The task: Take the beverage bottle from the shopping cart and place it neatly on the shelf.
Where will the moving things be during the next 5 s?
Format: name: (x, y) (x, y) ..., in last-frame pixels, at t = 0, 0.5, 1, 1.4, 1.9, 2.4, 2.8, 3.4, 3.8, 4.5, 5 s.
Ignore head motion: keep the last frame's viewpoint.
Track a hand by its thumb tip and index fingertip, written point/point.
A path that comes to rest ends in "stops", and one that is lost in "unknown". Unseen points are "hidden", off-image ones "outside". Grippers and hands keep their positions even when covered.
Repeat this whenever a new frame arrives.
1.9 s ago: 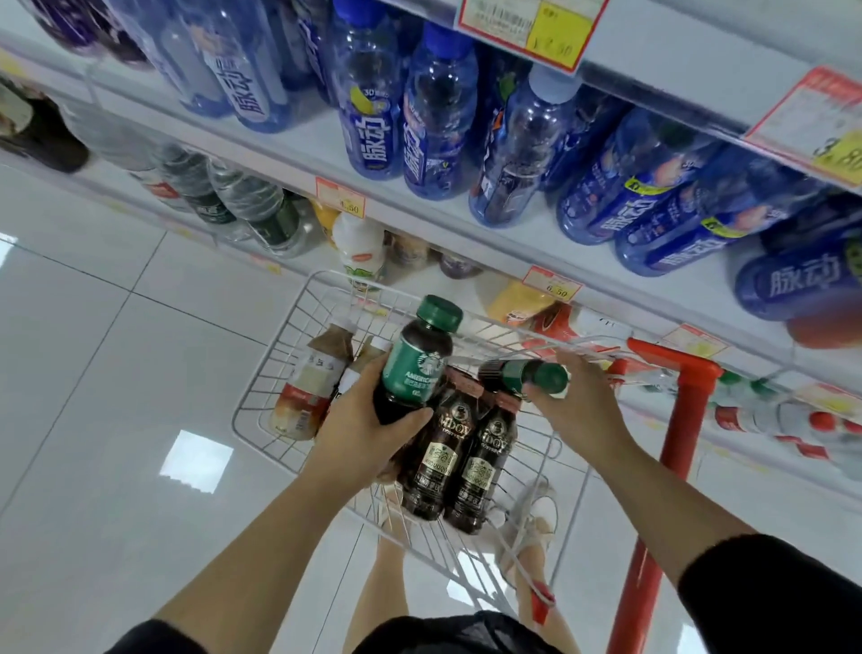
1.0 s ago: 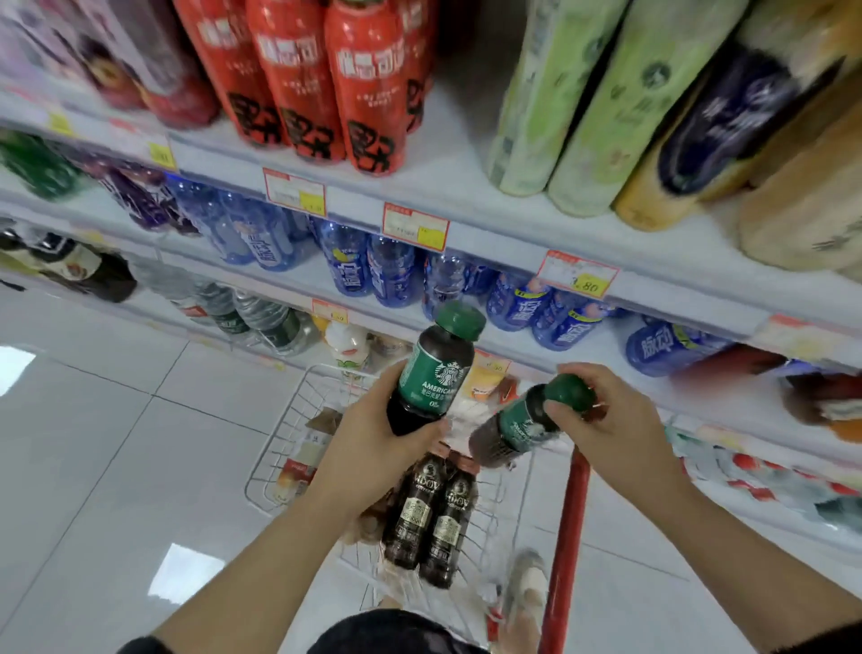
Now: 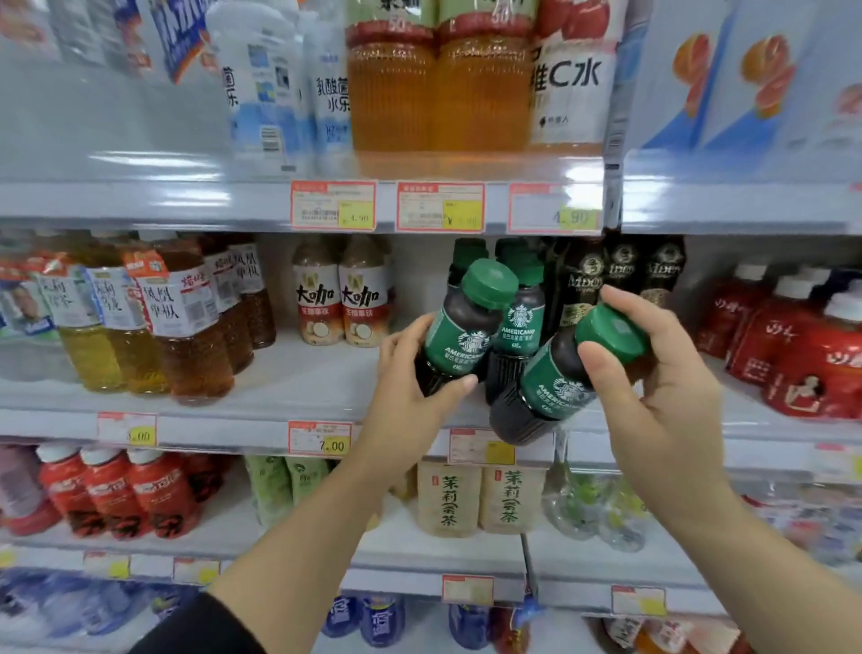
green-capped Starbucks Americano bottle: (462, 333) (460, 338) (459, 338) (459, 339) (460, 336) (505, 315) stops
green-capped Starbucks Americano bottle: (563, 378) (579, 363) (603, 326) (569, 334) stops
white-label coconut latte bottle: hidden hidden hidden hidden hidden hidden outside outside outside outside (205, 380)
dark MDOY coffee bottle: outside outside outside outside outside outside outside outside outside outside (295, 481)
left hand: (473, 376)/(450, 313) (478, 359)/(451, 310) (485, 356)/(452, 304) (485, 357)/(459, 309) (488, 355)/(461, 305) (349, 512)/(363, 475) outside outside outside outside/(121, 618) (279, 411)/(235, 346)
right hand: (585, 343)/(602, 288) (599, 324)/(612, 272) (605, 295)/(613, 255) (571, 271)/(586, 244) (547, 325)/(563, 297) (405, 514)/(401, 504) outside outside outside (224, 647)/(268, 579) (312, 393)/(344, 370)

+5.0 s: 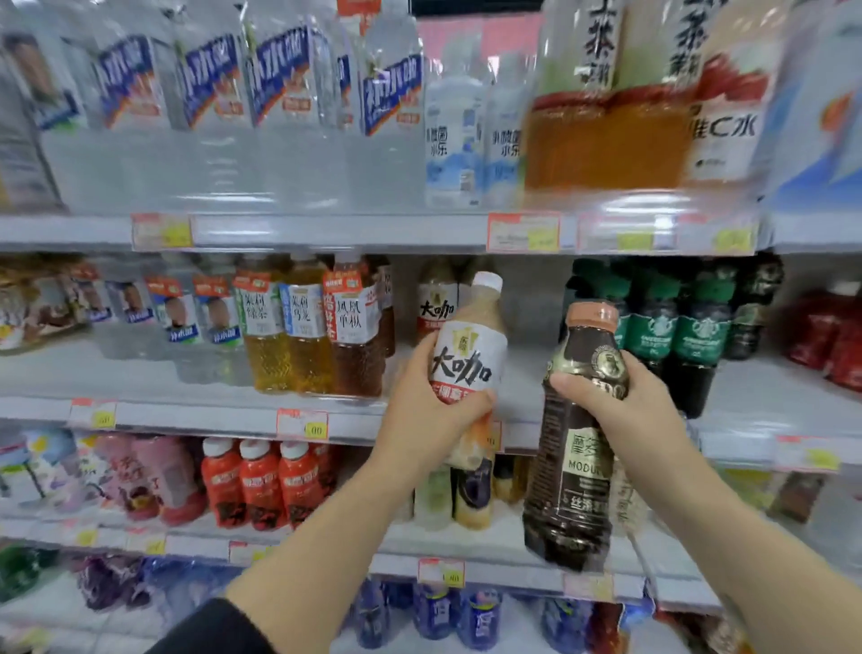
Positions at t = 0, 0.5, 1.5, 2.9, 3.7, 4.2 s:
white-label coconut latte bottle: (466, 367) (447, 315) (435, 316) stops
dark MDOY coffee bottle: (579, 438) (579, 396) (560, 377) (773, 323) (738, 317) (763, 309)
left hand: (493, 397)/(463, 343) (470, 321)/(417, 294) (449, 349)/(406, 308) (600, 395)/(612, 383) (602, 400)/(617, 388) (584, 438)/(594, 433)
right hand: (549, 378)/(562, 361) (547, 351)/(561, 344) (534, 345)/(550, 330) (724, 347)/(773, 290) (703, 354)/(738, 339) (703, 424)/(710, 409)

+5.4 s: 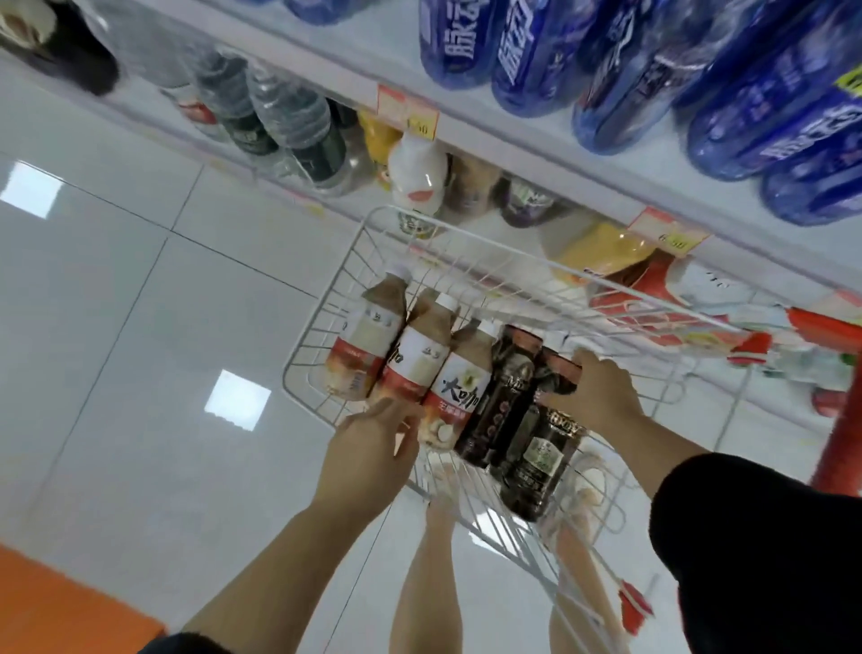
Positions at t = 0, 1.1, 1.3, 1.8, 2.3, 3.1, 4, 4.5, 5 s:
dark MDOY coffee bottle: (544, 442) (381, 364) (377, 364) (468, 409) hidden hidden hidden hidden hidden
dark MDOY coffee bottle: (500, 396) (498, 393) (499, 397) (566, 408) hidden hidden hidden hidden hidden
left hand: (413, 428)/(424, 418) (412, 387)/(376, 323) (407, 381)/(374, 325) (492, 416)/(443, 327) unknown
right hand: (539, 394)/(571, 362) (520, 347)/(551, 335) (493, 352)/(530, 348) (559, 375)/(597, 331) unknown

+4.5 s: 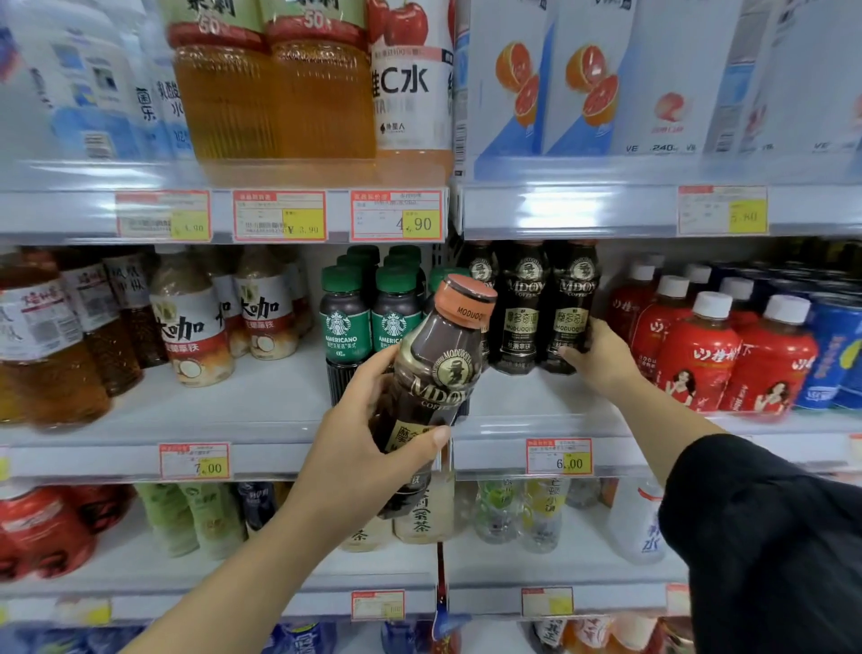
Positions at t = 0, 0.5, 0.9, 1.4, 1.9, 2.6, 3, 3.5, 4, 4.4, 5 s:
dark MDOY coffee bottle: (428, 391) (468, 392) (577, 383) (537, 324) (500, 327) (486, 313) stops
left hand: (449, 436)/(416, 345) (491, 435)/(455, 340) (588, 457)/(558, 344) (396, 453)/(410, 429) (390, 449)/(403, 429) (361, 473)/(380, 455) outside outside outside outside outside
right hand: (561, 347)/(578, 321) (567, 336)/(576, 313) (546, 415)/(569, 356) (511, 342)/(549, 292) (495, 382)/(496, 341) (491, 409)/(486, 380) outside outside outside outside outside

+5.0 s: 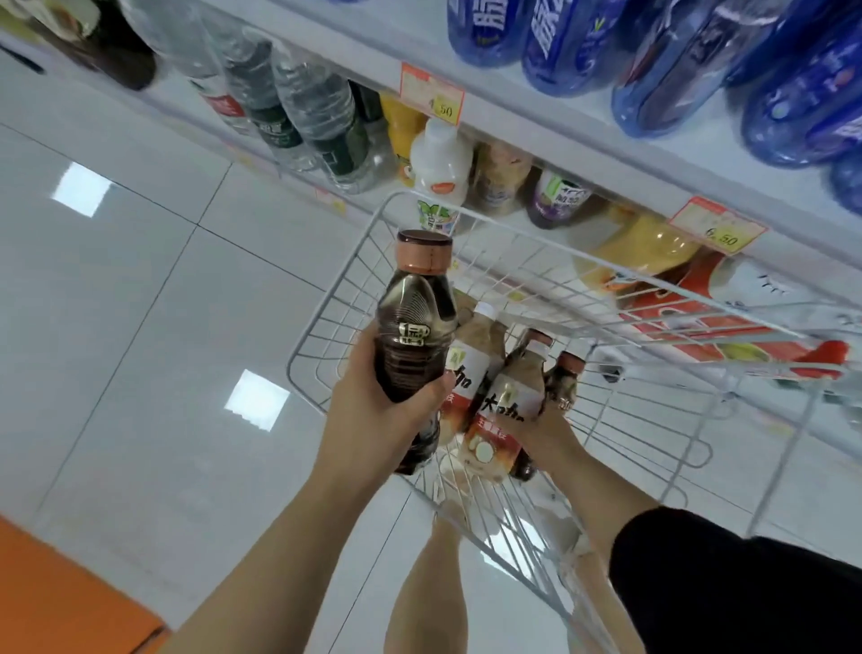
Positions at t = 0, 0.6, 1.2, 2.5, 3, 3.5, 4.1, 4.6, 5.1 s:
dark MDOY coffee bottle: (414, 348) (557, 269) hidden hidden hidden hidden hidden hidden hidden
white-label coconut latte bottle: (506, 411) (670, 405) hidden hidden hidden hidden hidden hidden hidden
left hand: (452, 384)/(412, 331) (660, 362)/(546, 239) unknown
right hand: (484, 420)/(514, 403) (649, 379)/(659, 339) unknown

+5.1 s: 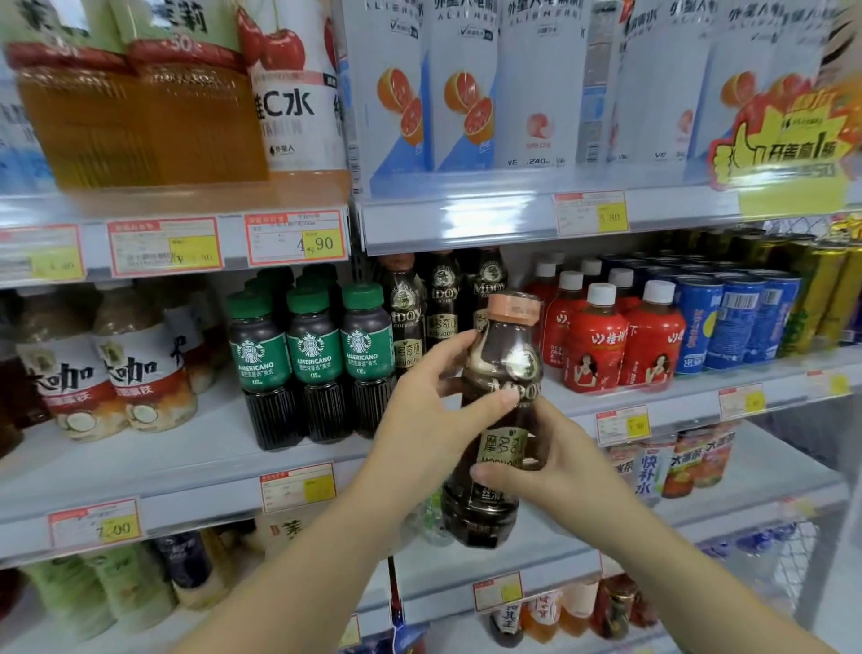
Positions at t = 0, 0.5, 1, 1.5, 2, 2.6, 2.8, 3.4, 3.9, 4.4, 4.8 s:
dark MDOY coffee bottle: (496, 418) (480, 330) (454, 330) (447, 323) hidden hidden hidden hidden hidden hidden hidden
left hand: (520, 394)/(497, 326) (384, 452)/(404, 427) (385, 457)/(403, 430) (377, 470)/(396, 447) outside outside outside outside outside outside outside
right hand: (470, 472)/(480, 397) (460, 376)/(476, 319) (436, 361)/(469, 309) (446, 394)/(460, 351) outside outside outside outside outside outside outside

